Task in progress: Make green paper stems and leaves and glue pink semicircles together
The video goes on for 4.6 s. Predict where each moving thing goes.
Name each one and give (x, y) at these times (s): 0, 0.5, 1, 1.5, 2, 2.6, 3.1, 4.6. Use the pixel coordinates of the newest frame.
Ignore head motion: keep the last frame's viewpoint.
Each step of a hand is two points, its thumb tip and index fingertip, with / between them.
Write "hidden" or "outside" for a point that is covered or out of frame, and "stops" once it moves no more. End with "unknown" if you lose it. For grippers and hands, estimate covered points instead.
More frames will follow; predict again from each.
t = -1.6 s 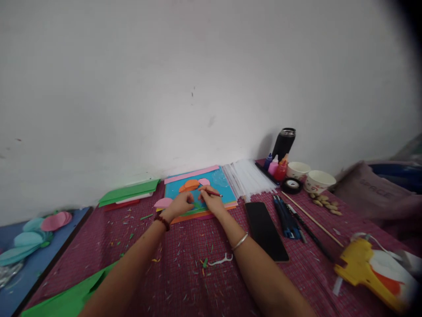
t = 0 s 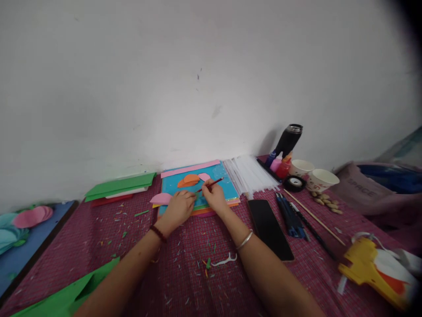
left hand: (194, 202)/(199, 201) (196, 210)/(200, 203) stops

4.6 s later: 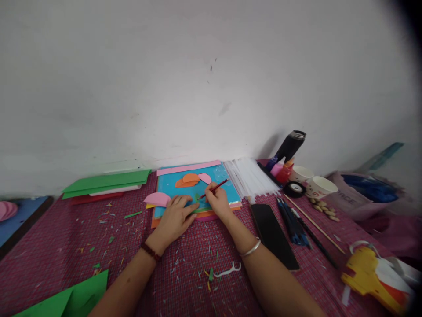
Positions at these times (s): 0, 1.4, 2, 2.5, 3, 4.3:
red pencil: (214, 188) (210, 193) hidden (216, 200) (219, 208) (219, 208)
small green paper leaf: (197, 196) (191, 199) hidden hidden (112, 214) (124, 219)
large green paper sheet: (69, 299) (69, 299) (69, 299) (69, 299) (69, 299) outside
left hand: (195, 214)/(200, 206) (197, 211)/(201, 207) (121, 227)/(117, 235) (140, 216)/(140, 208) (116, 221)/(116, 222) outside

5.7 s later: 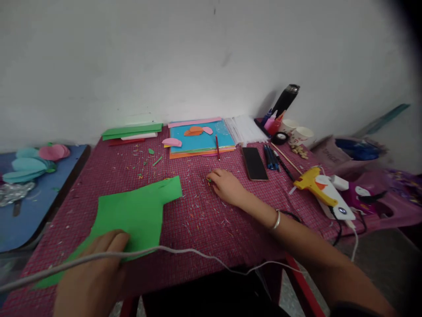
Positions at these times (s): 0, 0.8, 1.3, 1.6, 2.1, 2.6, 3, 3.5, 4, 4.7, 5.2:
small green paper leaf: (151, 151) (151, 151) (151, 151) (151, 151) (151, 151) (151, 151) (151, 151) (150, 149) (150, 154) (151, 162) (151, 162)
narrow green paper strip: (158, 161) (158, 161) (158, 161) (158, 161) (158, 161) (158, 161) (158, 161) (158, 161) (158, 161) (164, 172) (172, 186)
small rolled green paper piece: (209, 180) (186, 205) (177, 228) (185, 213) (196, 194) (199, 194) (199, 193) (201, 194) (200, 194) (196, 177) hidden
right hand: (214, 182)/(208, 180) (181, 205)/(184, 208) (175, 231)/(178, 232) (180, 231)/(182, 232) (191, 194)/(196, 197) (193, 192)/(199, 196) (194, 192)/(199, 195) (196, 192)/(200, 196) (195, 192)/(200, 196) (192, 174)/(196, 178) (186, 171)/(184, 172)

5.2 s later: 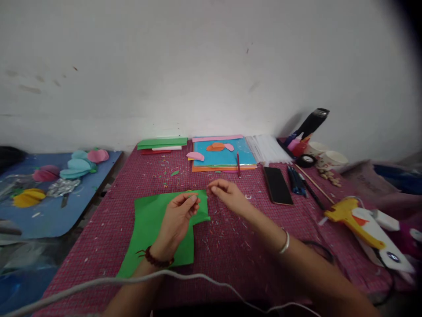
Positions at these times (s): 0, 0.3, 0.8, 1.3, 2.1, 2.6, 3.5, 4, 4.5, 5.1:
narrow green paper strip: (198, 202) (222, 199) (215, 204) (224, 208) (220, 211) (223, 215) (226, 207) (224, 218) (222, 217) (229, 224)
white dental floss pick: (247, 197) (247, 197) (247, 197) (239, 201) (234, 205) (230, 208) (227, 207) hidden hidden hidden
left hand: (198, 198)/(197, 197) (223, 205)/(221, 196) (218, 200)/(214, 202) (226, 207)/(224, 204) (224, 205)/(221, 205) (225, 206)/(223, 207) (230, 208)/(227, 210) (226, 208)/(223, 213) (229, 210)/(224, 213) (233, 214)/(231, 219)
right hand: (211, 188)/(209, 188) (230, 198)/(232, 204) (236, 212)/(235, 216) (244, 199)/(241, 200) (246, 204)/(245, 208) (231, 207)/(230, 214) (231, 210)/(224, 208) (233, 213)/(223, 210) (233, 214)/(224, 212) (231, 214)/(234, 214)

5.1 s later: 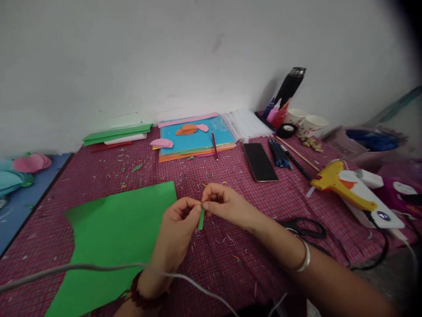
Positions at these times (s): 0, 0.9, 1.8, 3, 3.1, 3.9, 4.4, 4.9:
left hand: (204, 205)/(203, 212) (210, 213)/(205, 220) (205, 217)/(202, 214) (200, 210)/(201, 218) (199, 211)/(199, 219) (201, 208)/(199, 215) (203, 210)/(200, 219) (204, 210)/(200, 220)
right hand: (201, 206)/(206, 204) (211, 213)/(210, 212) (209, 207)/(209, 213) (205, 210)/(203, 213) (205, 211)/(203, 213) (205, 208)/(202, 211) (209, 210)/(206, 213) (208, 211)/(205, 214)

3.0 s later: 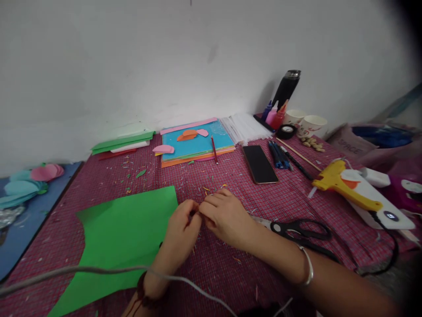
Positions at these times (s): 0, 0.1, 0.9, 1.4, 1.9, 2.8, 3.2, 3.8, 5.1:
narrow green paper strip: hidden hidden (201, 221) (202, 224) (201, 226) (202, 212) (203, 221) (203, 222) (203, 227)

